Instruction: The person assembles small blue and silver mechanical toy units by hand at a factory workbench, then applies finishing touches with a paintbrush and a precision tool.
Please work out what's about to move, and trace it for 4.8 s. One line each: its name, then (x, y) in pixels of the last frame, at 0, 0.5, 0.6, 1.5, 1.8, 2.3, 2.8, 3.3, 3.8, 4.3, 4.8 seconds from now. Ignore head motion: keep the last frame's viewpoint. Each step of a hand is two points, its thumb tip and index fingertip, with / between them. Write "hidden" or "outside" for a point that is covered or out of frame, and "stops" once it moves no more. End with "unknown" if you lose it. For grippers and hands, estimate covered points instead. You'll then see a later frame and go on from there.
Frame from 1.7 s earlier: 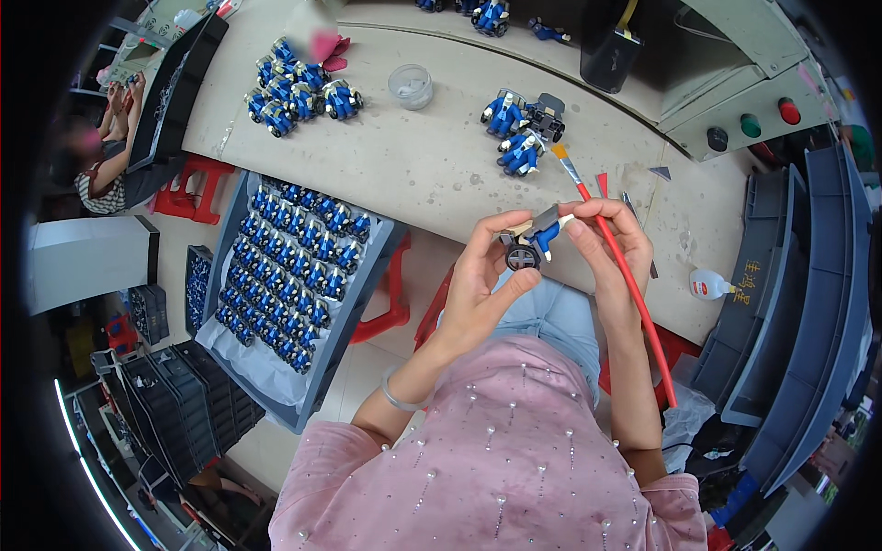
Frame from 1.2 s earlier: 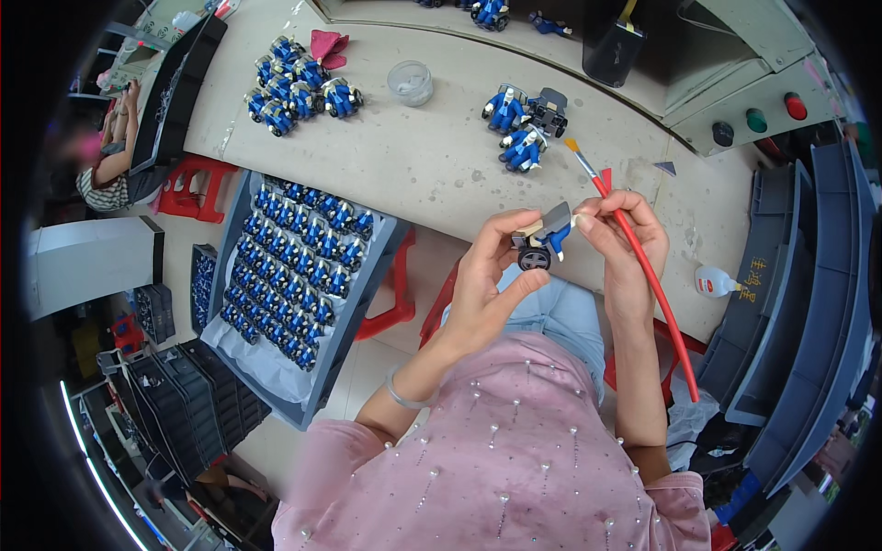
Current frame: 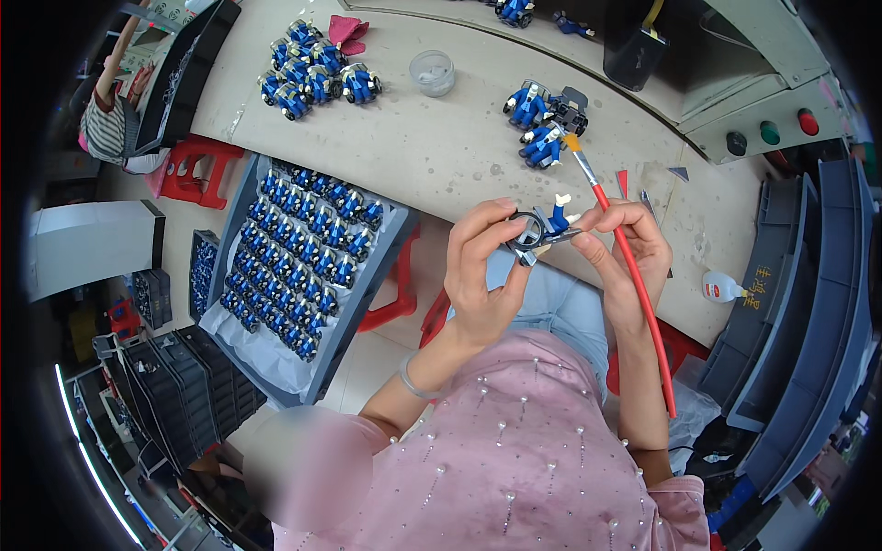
red-handled paintbrush: (639, 275) (642, 273) (643, 273) (620, 273) (616, 269) (619, 263) (622, 260) (631, 251) (629, 253) (649, 236) (672, 223)
blue toy figure in wheelchair: (543, 231) (540, 233) (540, 230) (530, 237) (522, 236) (529, 230) (529, 239) (531, 243) (518, 237) (498, 226) (491, 222)
left hand: (525, 247)/(516, 219) (542, 255)/(514, 231) (544, 258)/(513, 226) (560, 278)/(509, 210) (557, 277)/(494, 207) (531, 259)/(496, 206) (523, 260)/(509, 213) (490, 248)/(517, 215) (516, 268)/(507, 220) (519, 259)/(475, 204) (506, 253)/(468, 201)
right hand: (578, 239)/(596, 225) (577, 236)/(599, 222) (577, 234)/(599, 218) (563, 226)/(567, 208) (559, 232)/(567, 208) (569, 226)/(575, 208) (570, 224)/(567, 203) (567, 215)/(564, 201) (549, 207)/(549, 198) (584, 182)/(568, 167) (588, 213)/(572, 213)

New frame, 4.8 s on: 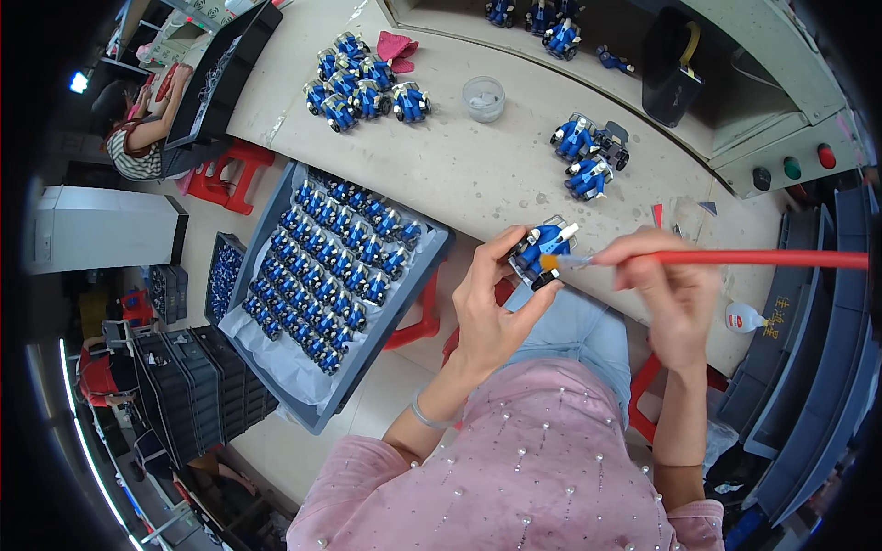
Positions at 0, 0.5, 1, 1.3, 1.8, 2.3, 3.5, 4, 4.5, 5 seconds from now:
red-handled paintbrush: (710, 258) (771, 250) (759, 226) (761, 229) (760, 234) (755, 289) (679, 308) (678, 315) (711, 321) (749, 291)
blue toy figure in wheelchair: (542, 252) (290, 299) (264, 358) (270, 350) (272, 352) (282, 341) stops
blue toy figure in wheelchair: (588, 178) (588, 178) (588, 178) (588, 178) (588, 178) (588, 178) (600, 246) (600, 262) (587, 267) (600, 274)
left hand: (549, 283)/(517, 230) (340, 303)/(309, 282) (282, 356)/(268, 355) (292, 349)/(274, 345) (289, 352)/(272, 345) (265, 357)/(243, 362) (619, 261)/(591, 223) (625, 283)/(588, 242) (600, 274)/(599, 241) (614, 301)/(604, 246)
right hand: (636, 247)/(621, 247) (759, 236)/(739, 216) (754, 202)/(730, 192) (757, 207)/(734, 197) (745, 204)/(720, 204) (722, 230)/(719, 213) (637, 263)/(652, 252) (643, 271)/(655, 270) (679, 277)/(670, 261) (678, 268)/(664, 269)

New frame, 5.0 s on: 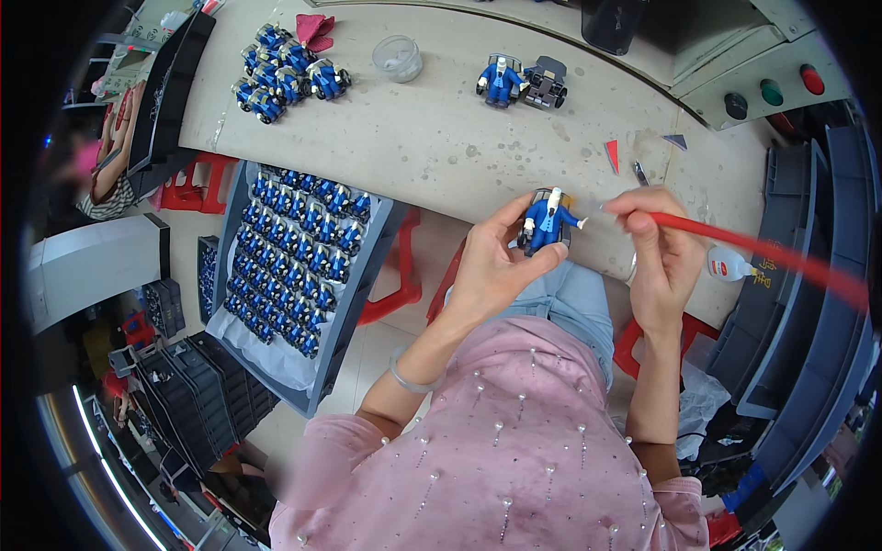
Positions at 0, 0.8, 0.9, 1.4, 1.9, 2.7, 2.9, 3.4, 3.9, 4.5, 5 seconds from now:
red-handled paintbrush: (724, 237) (715, 264) (725, 225) (720, 222) (647, 268) (666, 257) (667, 254) (664, 246) (652, 256) (654, 250) (652, 248)
blue toy figure in wheelchair: (549, 223) (546, 223) (542, 222) (540, 225) (545, 234) (558, 215) (559, 215) (557, 221) (549, 221) (547, 221) (514, 214)
left hand: (563, 253)/(549, 192) (575, 263)/(543, 185) (572, 261)/(539, 184) (570, 260)/(540, 184) (564, 260)/(547, 199) (559, 250)/(539, 184) (558, 251)/(536, 183) (526, 221)/(562, 204) (531, 227)/(553, 202) (547, 257)/(533, 187) (534, 248)/(486, 176)
right hand: (626, 212)/(612, 213) (616, 230)/(607, 229) (612, 236)/(607, 235) (613, 236)/(605, 238) (585, 210)/(602, 206) (603, 197)/(630, 197) (603, 194)/(630, 195) (604, 198)/(630, 196) (589, 207)/(618, 204) (585, 209)/(623, 204) (590, 199)/(620, 196)

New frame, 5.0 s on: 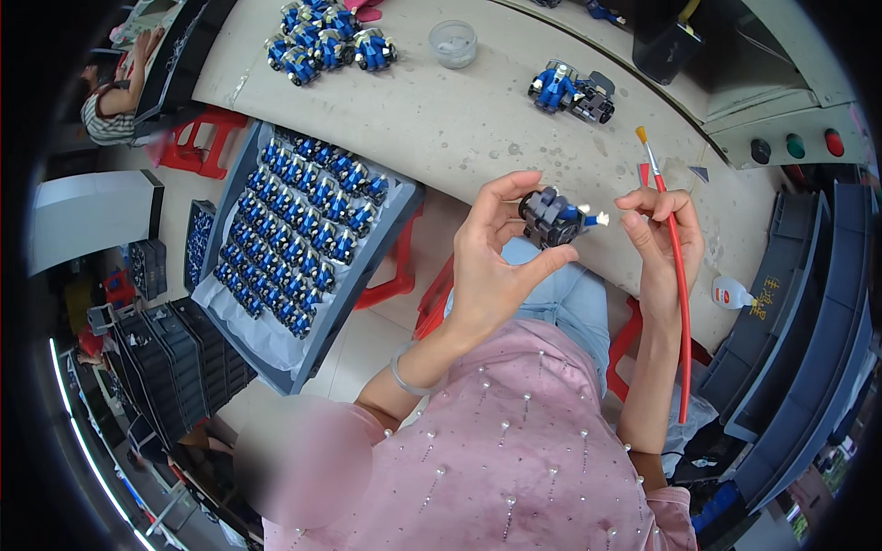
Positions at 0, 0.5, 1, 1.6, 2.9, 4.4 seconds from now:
red-handled paintbrush: (679, 269) (715, 267) (722, 224) (732, 227) (722, 312) (705, 253)
blue toy figure in wheelchair: (557, 219) (343, 222) (262, 328) (267, 321) stops
blue toy figure in wheelchair: (554, 87) (554, 87) (554, 87) (554, 87) (556, 85) (645, 197)
left hand: (573, 254)/(535, 177) (345, 249)/(329, 222) (271, 335)/(256, 328) (277, 332)/(253, 326) (563, 111)/(555, 58) (229, 318)/(223, 309)
right hand: (628, 216)/(657, 218) (677, 203)/(687, 208) (693, 187)/(694, 191) (706, 188)/(703, 190) (689, 255)/(704, 261) (659, 189)/(659, 164)

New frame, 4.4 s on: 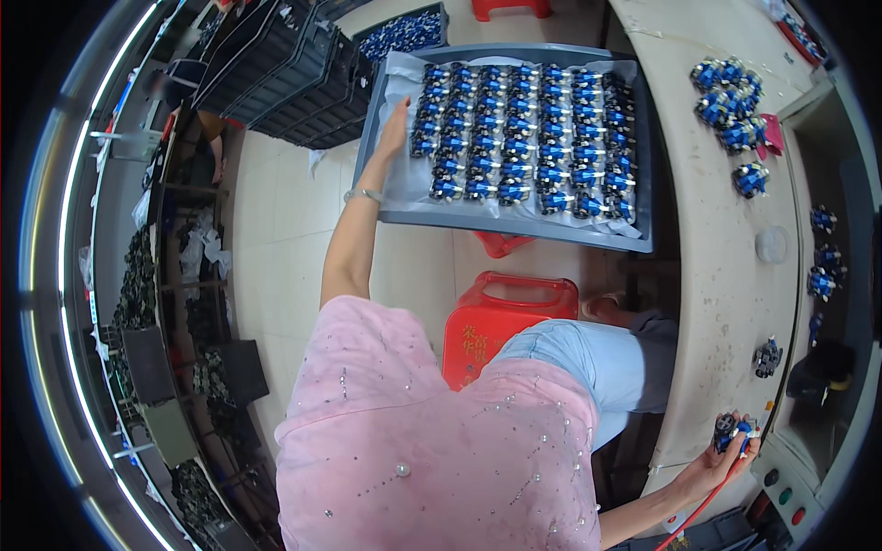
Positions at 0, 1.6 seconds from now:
red-handled paintbrush: (717, 489) (703, 467)
blue toy figure in wheelchair: (735, 434) (718, 398)
left hand: (412, 106)/(413, 93) (424, 75)/(436, 67)
right hand: (743, 439)/(753, 429) (729, 396)/(739, 393)

